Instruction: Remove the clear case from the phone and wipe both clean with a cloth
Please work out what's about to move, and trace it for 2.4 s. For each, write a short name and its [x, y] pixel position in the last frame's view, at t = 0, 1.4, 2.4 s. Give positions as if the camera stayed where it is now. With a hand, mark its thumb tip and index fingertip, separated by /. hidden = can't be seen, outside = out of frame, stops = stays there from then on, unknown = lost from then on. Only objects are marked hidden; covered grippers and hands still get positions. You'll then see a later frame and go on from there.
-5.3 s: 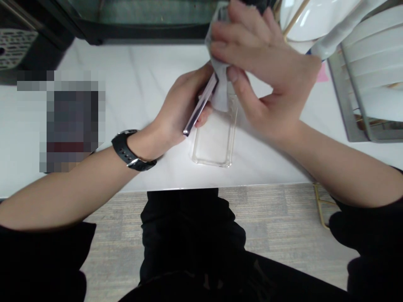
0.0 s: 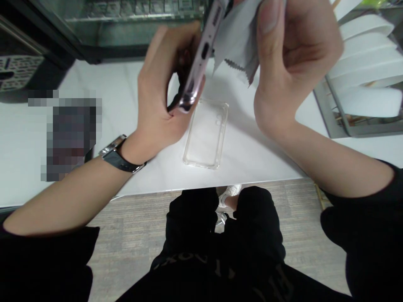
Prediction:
light purple smartphone: [205, 50] hidden [181, 95]
gray cleaning cloth: [239, 40] [201, 71] [193, 77]
right hand: outside/[248, 0] [214, 110]/[185, 81] [215, 116]/[182, 95]

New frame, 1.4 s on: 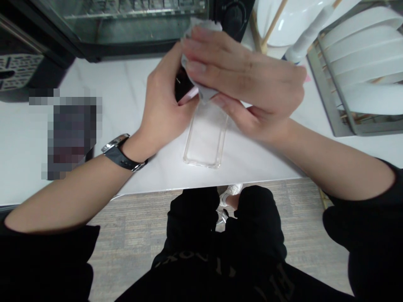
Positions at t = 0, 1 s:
gray cleaning cloth: [200, 67] [192, 72]
right hand: [215, 108]/[184, 78] [215, 114]/[181, 92]

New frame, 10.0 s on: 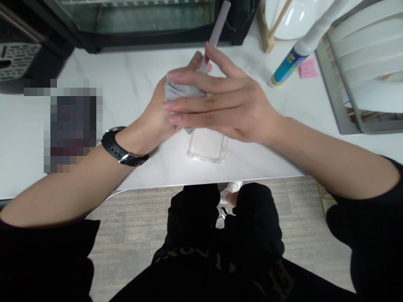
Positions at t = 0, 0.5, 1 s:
gray cleaning cloth: [181, 92] [221, 42] [191, 56]
right hand: [204, 124]/[167, 119] [236, 52]/[195, 14] [224, 71]/[178, 52]

